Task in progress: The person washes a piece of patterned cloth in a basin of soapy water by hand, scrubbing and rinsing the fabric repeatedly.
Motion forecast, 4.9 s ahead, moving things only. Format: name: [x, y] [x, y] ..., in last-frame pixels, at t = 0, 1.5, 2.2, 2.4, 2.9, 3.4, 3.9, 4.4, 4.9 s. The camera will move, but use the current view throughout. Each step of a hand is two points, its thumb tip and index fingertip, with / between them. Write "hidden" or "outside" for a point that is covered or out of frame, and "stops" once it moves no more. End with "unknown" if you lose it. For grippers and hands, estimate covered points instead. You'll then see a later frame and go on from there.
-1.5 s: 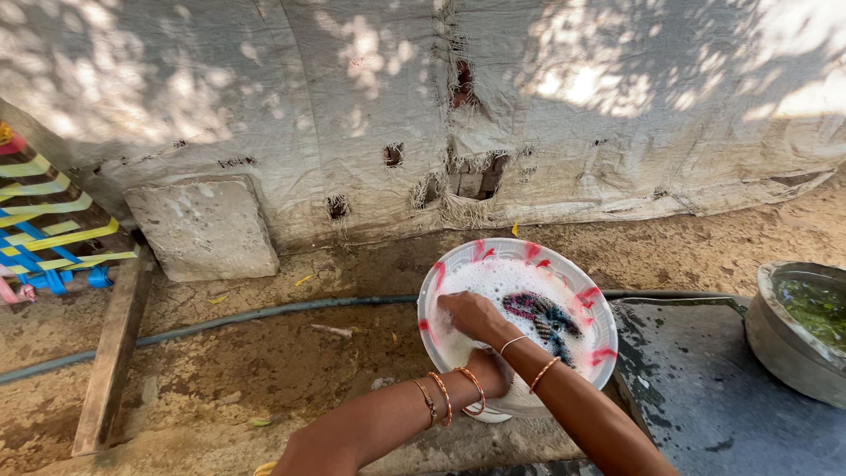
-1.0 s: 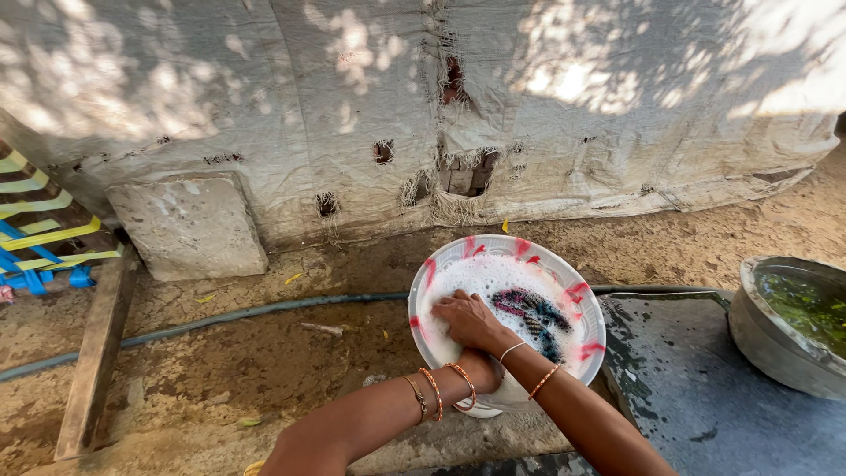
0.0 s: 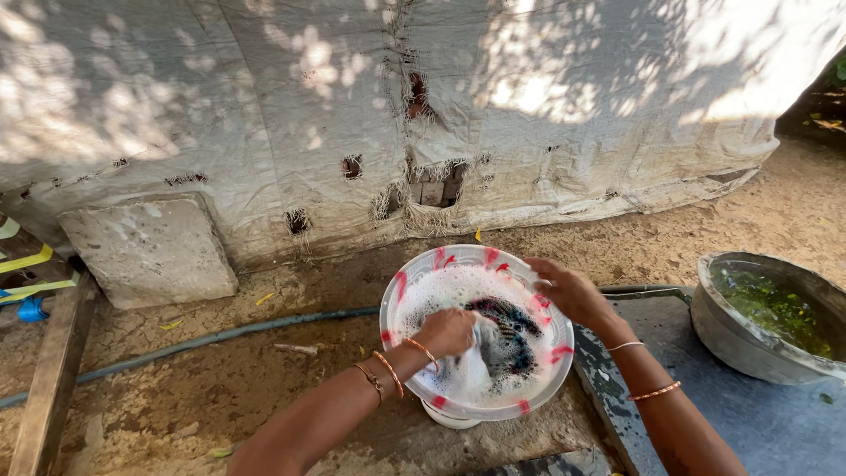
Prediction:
dark patterned cloth: [502, 333] [464, 324] [470, 280] [479, 263] [469, 347] [472, 335] [498, 262] [472, 313] [479, 330]
left hand: [461, 332]/[463, 330] [450, 352]/[459, 312] [406, 190]/[415, 185] [390, 176]/[412, 161] [419, 344]/[454, 316] [450, 331]/[447, 326] [421, 150]/[415, 152] [437, 260]/[451, 253] [442, 345]/[443, 335]
right hand: [533, 283]/[524, 261] [486, 362]/[471, 311] [537, 264]/[528, 249] [566, 219]/[546, 202] [500, 338]/[484, 306] [503, 358]/[486, 339] [565, 224]/[560, 205] [538, 299]/[516, 290] [481, 378]/[478, 330]

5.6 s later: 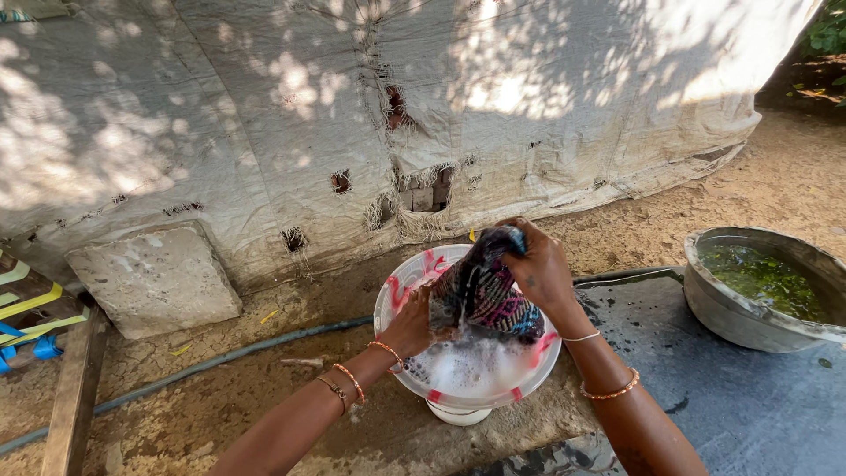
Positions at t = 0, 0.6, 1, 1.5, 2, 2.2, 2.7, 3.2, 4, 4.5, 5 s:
dark patterned cloth: [486, 291] [456, 302] [468, 285] [463, 316] [454, 332] [445, 315] [444, 297] [449, 316] [475, 294] [477, 282] [462, 315]
left hand: [456, 337]/[428, 279] [416, 238]/[434, 231] [425, 197]/[441, 182] [443, 327]/[459, 295] [439, 301]/[434, 310] [432, 286]/[427, 272] [427, 239]/[432, 223] [417, 236]/[442, 235] [454, 241]/[455, 251] [424, 267]/[432, 253] [441, 317]/[454, 283]
right hand: [503, 253]/[496, 231] [502, 289]/[498, 244] [507, 250]/[507, 236] [473, 333]/[458, 283] [496, 334]/[480, 323] [496, 315]/[477, 301] [431, 266]/[450, 249] [436, 260]/[434, 226] [487, 210]/[476, 214] [530, 191]/[514, 197] [477, 326]/[464, 293]

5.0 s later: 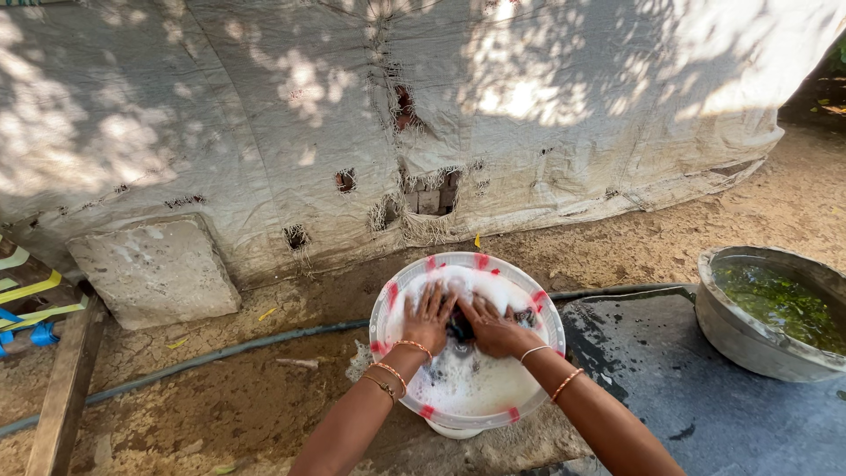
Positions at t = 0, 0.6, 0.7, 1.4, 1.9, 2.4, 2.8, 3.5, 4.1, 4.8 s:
dark patterned cloth: [461, 324] [462, 307] [457, 310] [457, 325] [454, 329] [481, 331] [473, 338] [454, 308] [447, 317] [483, 328]
left hand: [440, 325]/[455, 290] [449, 275]/[448, 261] [430, 263]/[435, 258] [426, 269]/[444, 272] [436, 272]/[437, 263] [470, 293]/[453, 257] [452, 333]/[445, 331] [421, 261]/[425, 261] [413, 263]/[419, 257] [430, 310]/[421, 318]
right hand: [476, 337]/[464, 301] [472, 274]/[477, 260] [464, 272]/[466, 257] [458, 272]/[461, 266] [460, 255]/[463, 252] [475, 285]/[481, 242] [487, 336]/[486, 335] [450, 246]/[457, 239] [425, 289]/[447, 269] [446, 335]/[431, 291]

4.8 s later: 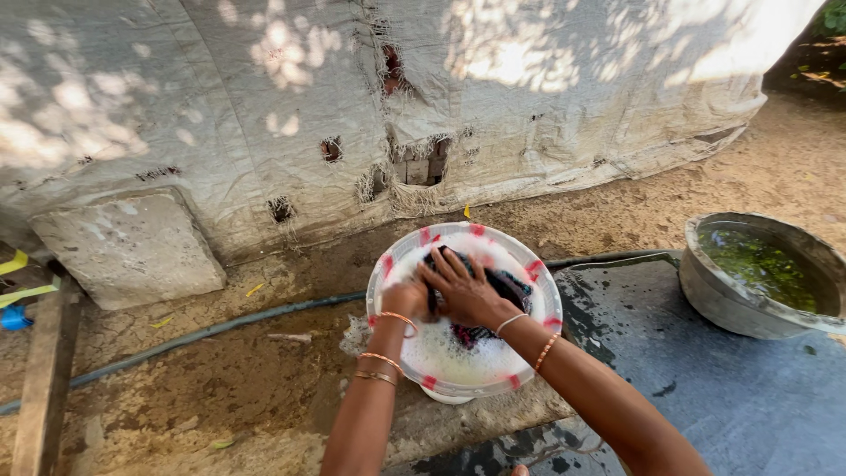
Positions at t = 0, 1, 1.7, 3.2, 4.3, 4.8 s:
dark patterned cloth: [476, 301] [476, 260] [450, 268] [460, 303] [466, 270] [453, 298]
left hand: [422, 285]/[412, 294] [452, 266]/[427, 273] [415, 219]/[434, 243] [423, 261]/[431, 242] [424, 230]/[424, 226] [427, 222]/[448, 236]
right hand: [440, 310]/[425, 266] [513, 209]/[511, 194] [442, 220]/[451, 212] [465, 289]/[451, 254] [458, 199]/[471, 201] [461, 230]/[467, 225]

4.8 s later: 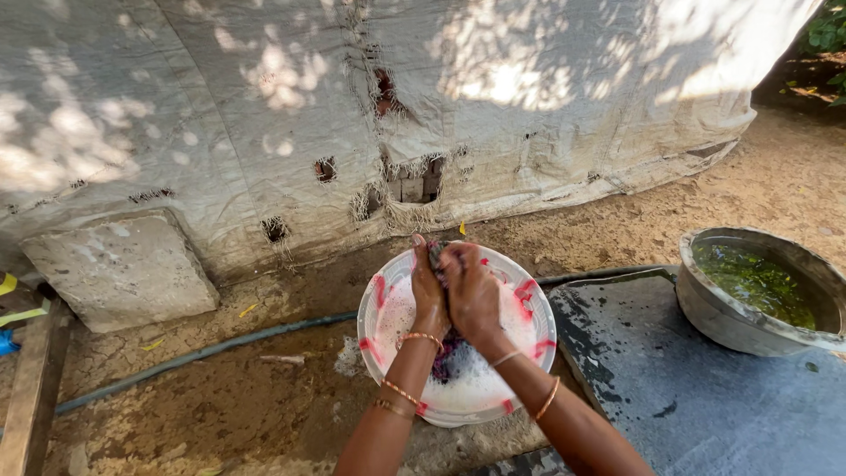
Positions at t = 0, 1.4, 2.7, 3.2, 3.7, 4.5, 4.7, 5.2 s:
dark patterned cloth: [447, 320] [448, 314] [452, 318] [456, 321] [478, 333] [467, 328] [460, 320] [461, 298]
left hand: [419, 243]/[442, 255] [450, 281]/[438, 244] [441, 295]/[422, 270] [431, 292]/[427, 291] [440, 325]/[434, 292] [446, 310]/[448, 279] [440, 323]/[438, 299] [429, 276]/[434, 260]
right hand: [451, 252]/[458, 246] [459, 330]/[463, 266] [462, 331]/[457, 284] [476, 334]/[471, 332] [474, 330]/[445, 302] [472, 309]/[455, 277] [478, 331]/[468, 314] [474, 273]/[477, 259]

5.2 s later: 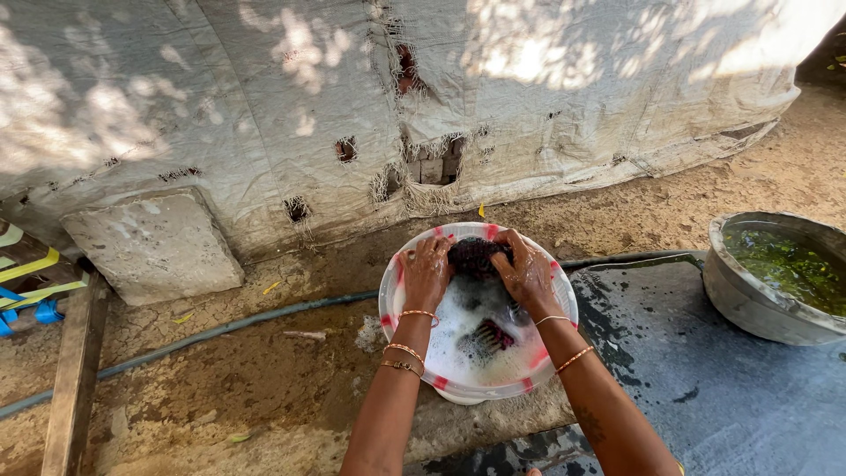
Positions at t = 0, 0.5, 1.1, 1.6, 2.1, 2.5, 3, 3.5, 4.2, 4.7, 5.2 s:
dark patterned cloth: [478, 280] [481, 317] [490, 282] [497, 292] [471, 284] [485, 269] [479, 279] [475, 285] [482, 280] [476, 286] [498, 268]
left hand: [446, 259]/[451, 242] [455, 299]/[461, 267] [463, 254]/[454, 246] [465, 233]/[481, 258] [434, 235]/[453, 259] [431, 195]/[431, 224] [447, 289]/[465, 247] [456, 269]/[451, 265] [467, 269]/[466, 239] [450, 276]/[438, 237] [474, 233]/[478, 237]
right hand: [492, 256]/[496, 241] [466, 298]/[460, 270] [516, 230]/[510, 227] [499, 221]/[498, 236] [491, 239]/[496, 238] [543, 188]/[534, 201] [481, 283]/[483, 245] [507, 282]/[497, 276] [486, 274]/[492, 244] [493, 297]/[489, 261] [514, 229]/[528, 202]

